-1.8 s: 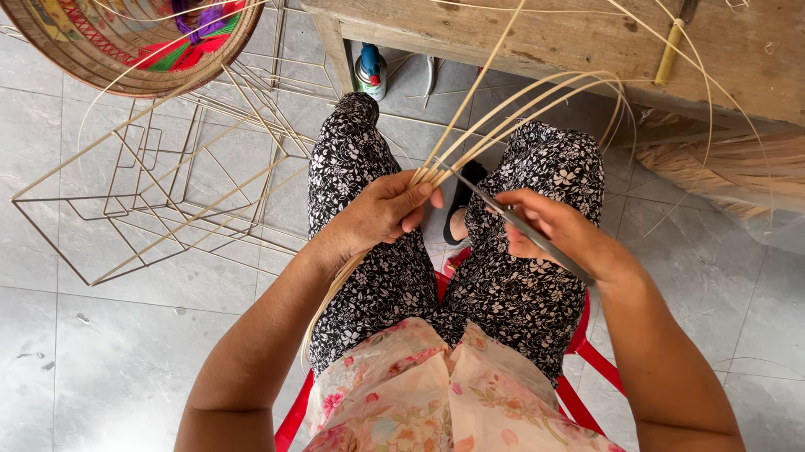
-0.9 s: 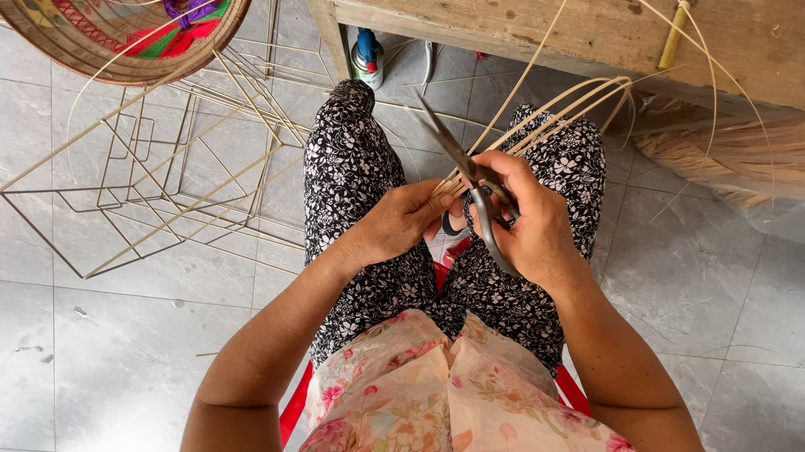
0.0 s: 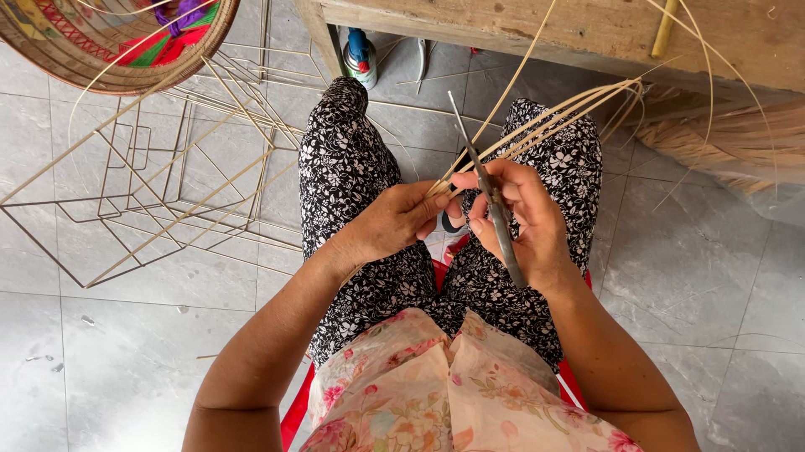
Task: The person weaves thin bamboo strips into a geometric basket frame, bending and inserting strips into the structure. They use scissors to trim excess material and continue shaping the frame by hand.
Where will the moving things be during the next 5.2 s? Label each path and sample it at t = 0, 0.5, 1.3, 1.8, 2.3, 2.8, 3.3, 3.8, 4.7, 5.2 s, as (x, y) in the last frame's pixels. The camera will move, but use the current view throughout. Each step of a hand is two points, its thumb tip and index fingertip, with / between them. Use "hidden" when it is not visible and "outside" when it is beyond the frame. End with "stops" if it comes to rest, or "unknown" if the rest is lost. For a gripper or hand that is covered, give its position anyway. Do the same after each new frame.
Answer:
metal scissors: (489, 191) (469, 194) (492, 231) (475, 221) (469, 224) (470, 221) (466, 218) (470, 217) (469, 217) (476, 217)
bundle of thin bamboo strips: (443, 187) (439, 188) (430, 182) (426, 183) (418, 190) (417, 191) (411, 194) (407, 208) (369, 284) (373, 282)
single long bamboo strip: (516, 75) (511, 76) (487, 84) (488, 84) (478, 84) (477, 80) (471, 81) (477, 86) (491, 93) (493, 72)
left hand: (448, 195)/(456, 218) (446, 195)/(455, 214) (434, 186)/(444, 209) (433, 189)/(442, 210) (428, 190)/(434, 213) (427, 191)/(432, 212) (422, 192)/(429, 213) (429, 193)/(434, 213) (435, 198)/(445, 224) (435, 192)/(446, 220)
right hand: (473, 219)/(486, 169) (456, 217)/(460, 172) (475, 257)/(472, 224) (454, 245)/(456, 208) (453, 248)/(455, 221) (451, 241)/(456, 218) (450, 236)/(456, 219) (456, 231)/(463, 214) (448, 238)/(455, 214) (457, 236)/(457, 214)

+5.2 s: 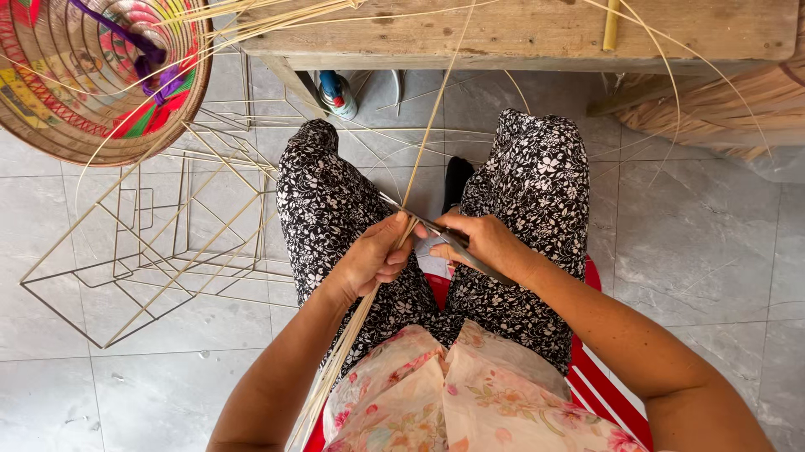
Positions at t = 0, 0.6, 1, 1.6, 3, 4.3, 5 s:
metal scissors: (443, 235) (446, 234) (443, 237) (510, 124) (529, 8) stops
bundle of thin bamboo strips: (358, 314) (353, 311) (349, 308) (339, 301) (310, 163) (171, 194) (145, 198)
single long bamboo strip: (440, 94) (442, 116) (336, 28) (336, 28) (336, 28) (498, 15) outside
left hand: (403, 217)/(419, 242) (413, 227)/(425, 251) (415, 231)/(424, 261) (377, 219)/(389, 236) (304, 243)/(323, 232) (209, 224)/(187, 236) (180, 227)/(159, 238)
right hand: (433, 255)/(431, 233) (435, 260)/(430, 230) (433, 261)/(432, 242) (499, 155)/(512, 115) (301, 114)/(297, 132) (490, 15)/(472, 3) outside

